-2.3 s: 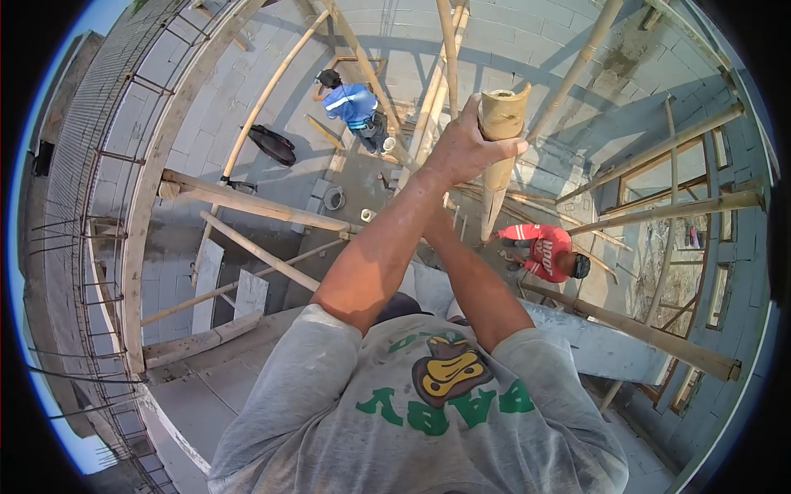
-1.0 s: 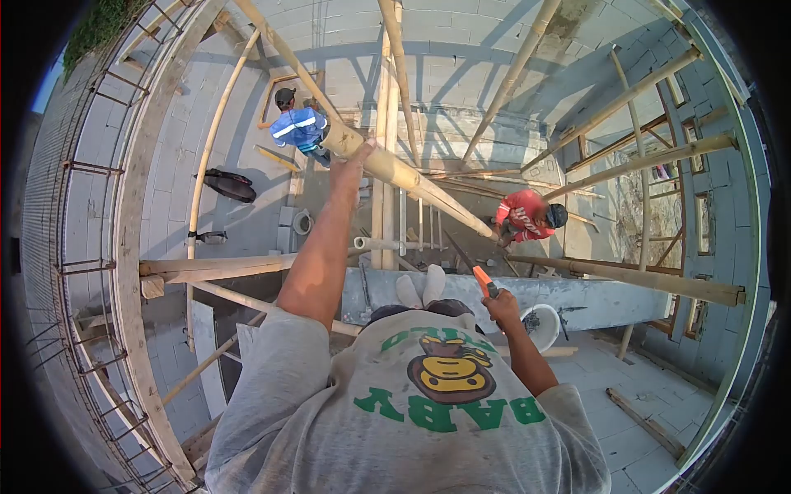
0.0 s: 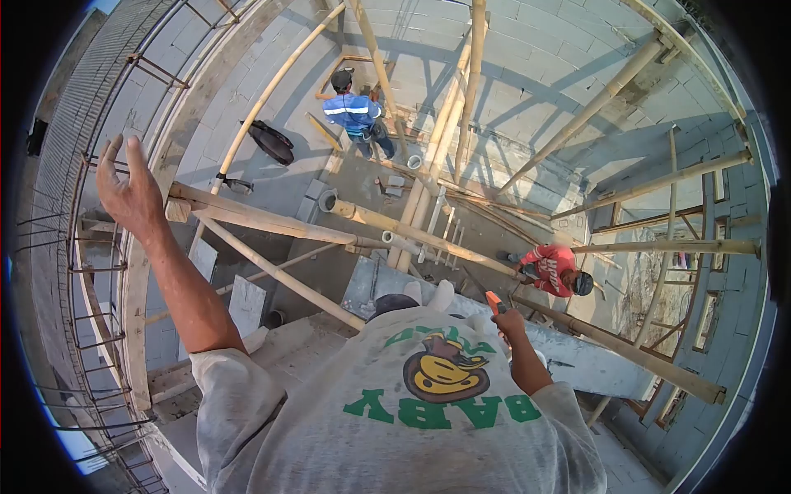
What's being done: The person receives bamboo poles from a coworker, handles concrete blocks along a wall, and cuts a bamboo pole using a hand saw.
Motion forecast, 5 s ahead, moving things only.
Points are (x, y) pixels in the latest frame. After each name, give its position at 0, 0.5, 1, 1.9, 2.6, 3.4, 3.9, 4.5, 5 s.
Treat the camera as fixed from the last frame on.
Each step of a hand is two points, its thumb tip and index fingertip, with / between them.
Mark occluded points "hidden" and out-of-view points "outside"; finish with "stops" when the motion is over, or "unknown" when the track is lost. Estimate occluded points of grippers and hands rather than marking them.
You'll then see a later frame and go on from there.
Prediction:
notched bamboo pole: (414, 235) (414, 235) (414, 235) (406, 187) (463, 172) (463, 172) (434, 138) (464, 151) (512, 150)
orange-handled hand saw: (489, 296) (496, 302) (490, 290) (462, 234) (460, 256) (461, 259) (468, 271) (485, 248) (559, 213)
left hand: (140, 137)/(122, 137) (172, 145)/(147, 148) (177, 140)/(146, 145) (335, 177)/(329, 168) (369, 169)/(365, 167) (384, 152)/(369, 148) (410, 127)/(394, 129) (444, 138)/(437, 133) (520, 145)/(516, 131)
right hand: (494, 319)/(501, 323) (498, 323)/(504, 328) (495, 315)/(502, 319) (468, 256)/(478, 259) (458, 274)/(466, 283) (456, 276)/(463, 287) (461, 292)/(468, 297) (478, 262)/(494, 266) (515, 221)/(535, 219)

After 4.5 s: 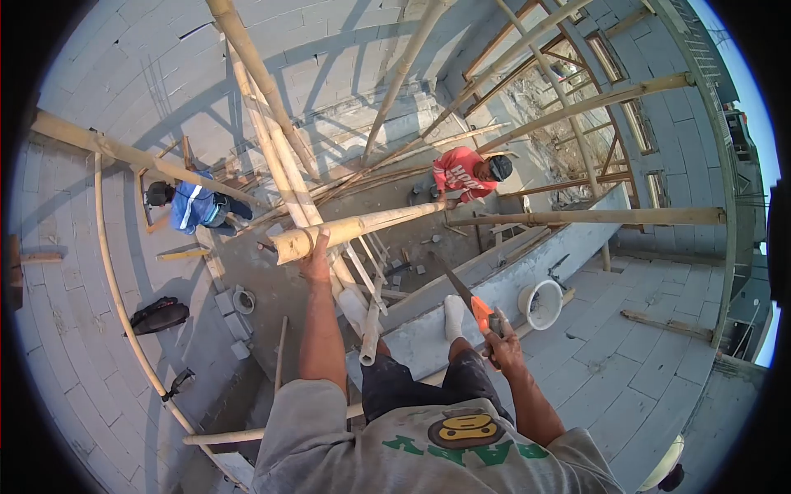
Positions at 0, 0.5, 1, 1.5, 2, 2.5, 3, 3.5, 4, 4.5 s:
notched bamboo pole: (361, 226) (478, 242) (632, 173) (646, 173) (600, 143) (624, 176) (626, 173) (613, 95) (501, 13) (436, 6)
orange-handled hand saw: (476, 306) (548, 240) (623, 254) (717, 275) hidden hidden hidden hidden hidden hidden
left hand: (325, 231)/(307, 227) (519, 262)/(491, 236) (707, 312)/(717, 231) (535, 287)/(518, 222) (648, 253)/(641, 187) unknown
right hand: (488, 333)/(497, 313) (513, 291)/(528, 267) (550, 245)/(581, 221) unknown

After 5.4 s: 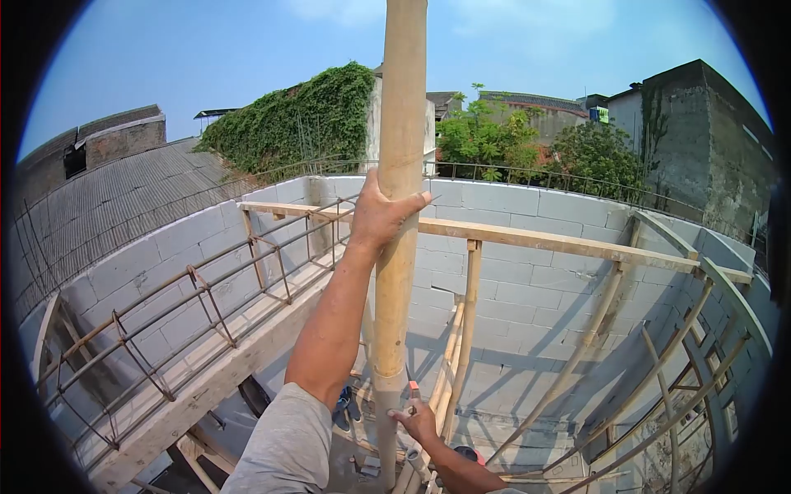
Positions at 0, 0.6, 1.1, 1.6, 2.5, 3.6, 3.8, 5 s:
notched bamboo pole: (397, 253) (426, 334) (393, 358) (367, 361) (361, 360) (368, 348) stops
orange-handled hand saw: (414, 389) (443, 232) (407, 277) (382, 307) (432, 370) (439, 390) (443, 372) (438, 377)
left hand: (429, 201)/(396, 178) (407, 425)/(396, 403) (396, 423)/(380, 399) (390, 363)/(371, 341) (369, 338)/(360, 323) (362, 302)/(341, 298) (361, 302)/(343, 299) (362, 296)/(348, 289)
right hand: (393, 414)/(409, 408) (423, 209)/(440, 201) (387, 265)/(397, 257) (354, 307)/(368, 301) (431, 386)/(431, 387) (434, 414)/(436, 409) (440, 402)/(448, 392) (438, 406)/(445, 397)

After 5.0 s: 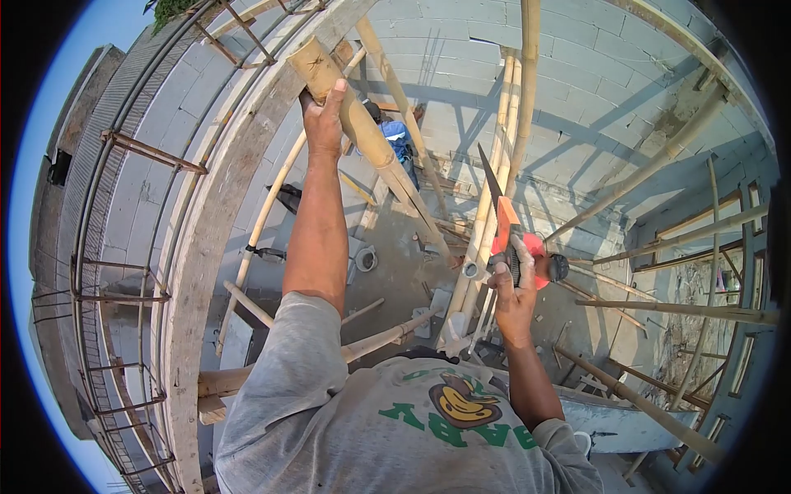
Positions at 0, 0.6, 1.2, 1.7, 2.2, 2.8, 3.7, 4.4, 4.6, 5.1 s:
notched bamboo pole: (382, 158) (377, 152) (378, 157) (375, 163) (370, 151) (365, 152) (368, 151) (360, 152) (362, 154) (375, 156)
orange-handled hand saw: (503, 207) (508, 196) (504, 227) (504, 231) (496, 220) (398, 78) (374, 74) (367, 75) (365, 72) (392, 103)
left hand: (343, 82)/(323, 76) (345, 83)/(319, 78) (345, 77)/(317, 76) (341, 95)/(323, 86) (358, 84)/(331, 87) (315, 99)/(330, 82) (320, 93)/(338, 81) (323, 94)/(332, 77) (334, 100)/(339, 87) (331, 105)/(360, 90)
right hand: (502, 265)/(513, 242) (506, 257)/(520, 232) (504, 271)/(517, 251) (509, 275)/(523, 255) (502, 269)/(513, 248) (351, 119)/(384, 91) (326, 108)/(359, 80) (326, 114)/(356, 87) (326, 114)/(356, 85) (352, 121)/(378, 91)

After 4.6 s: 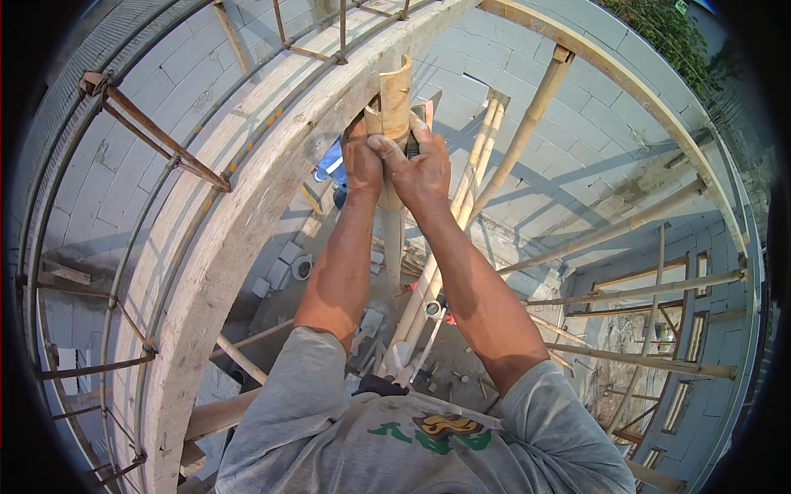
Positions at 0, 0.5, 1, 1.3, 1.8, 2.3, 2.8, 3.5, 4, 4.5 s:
notched bamboo pole: (392, 198) (413, 208) (462, 242) (460, 243) (473, 233) (469, 239) (467, 254) (462, 253) (462, 257) (456, 240)
orange-handled hand saw: (425, 111) (450, 159) (560, 169) (686, 252) (544, 292) (552, 292) (572, 267) (568, 258) (663, 231) (541, 302)
left hand: (376, 127)/(380, 112) (387, 139)/(407, 125) (482, 187)/(500, 168) (502, 185)/(490, 157) (481, 173)/(486, 157) (474, 173)/(479, 151) (515, 196)/(496, 155) (514, 200)/(493, 156) (513, 202)/(489, 152) (469, 175)/(486, 160)
right hand: (370, 144)/(405, 118) (408, 167)/(432, 136) (581, 227)/(599, 197) (608, 315)/(632, 289) (577, 370)/(594, 321) (575, 368)/(597, 323) (551, 337)/(581, 305) (604, 322)/(608, 273) (642, 337)/(679, 294) (574, 389)/(595, 337)

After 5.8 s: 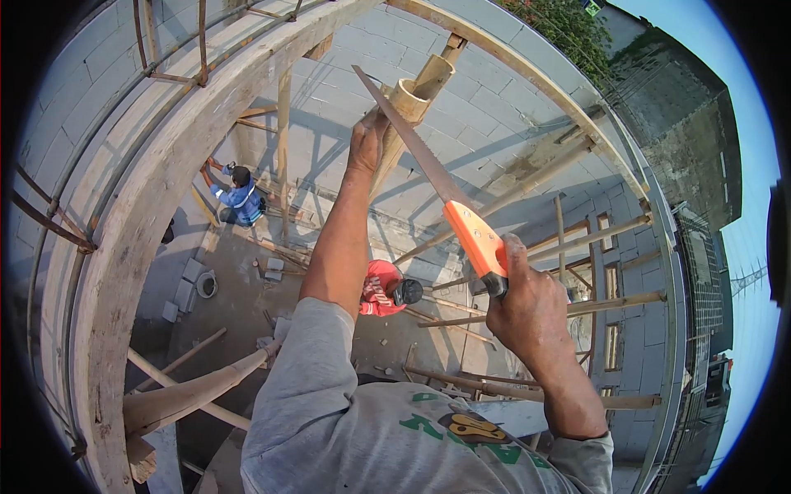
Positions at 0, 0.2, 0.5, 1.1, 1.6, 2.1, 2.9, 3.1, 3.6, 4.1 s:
notched bamboo pole: (387, 154) (385, 164) (388, 158) (388, 161) (390, 164) (393, 167) (381, 163) (382, 181) (382, 193) (385, 190)
orange-handled hand saw: (452, 206) (411, 148) (426, 161) (441, 191) (463, 236) (442, 195) (446, 243) (407, 179) (394, 176) (410, 181)
left hand: (384, 110)/(393, 109) (386, 106)/(396, 110) (387, 109)/(395, 111) (386, 112)/(396, 116) (383, 117)/(391, 121) (382, 116)/(391, 123) (374, 122)/(383, 129) (376, 127)/(388, 134) (373, 129)/(384, 142) (376, 122)/(383, 138)
right hand: (501, 285)/(507, 240) (475, 236)/(479, 199) (485, 251)/(490, 225) (486, 250)/(491, 220) (499, 304)/(507, 267) (494, 286)/(503, 255) (491, 318)/(499, 277) (463, 272)/(469, 234) stops

